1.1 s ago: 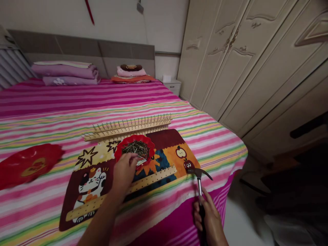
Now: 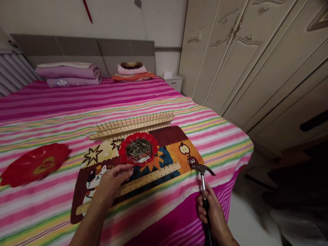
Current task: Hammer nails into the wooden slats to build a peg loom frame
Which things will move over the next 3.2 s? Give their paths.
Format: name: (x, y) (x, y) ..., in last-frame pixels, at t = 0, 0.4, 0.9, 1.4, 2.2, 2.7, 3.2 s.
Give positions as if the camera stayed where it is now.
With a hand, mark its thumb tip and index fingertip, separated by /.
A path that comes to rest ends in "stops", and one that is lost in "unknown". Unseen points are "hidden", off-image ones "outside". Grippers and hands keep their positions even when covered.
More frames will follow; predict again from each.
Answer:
claw hammer with black grip: (203, 190) (203, 190) (204, 192) (204, 192) (175, 181) (202, 183) (201, 184)
small metal nail: (133, 168) (141, 169) (149, 171) (155, 170) (157, 171) hidden hidden
left hand: (134, 170)/(132, 166) (141, 172)/(140, 170) (152, 170)/(149, 170) (156, 169)/(155, 169) (155, 172)/(156, 175) (143, 164)/(145, 163) (134, 148)/(135, 151)
right hand: (203, 189)/(203, 180) (203, 189)/(202, 180) (203, 189)/(202, 180) (203, 189)/(203, 179) (178, 189)/(171, 171) (201, 185)/(201, 175) (201, 185)/(200, 178)

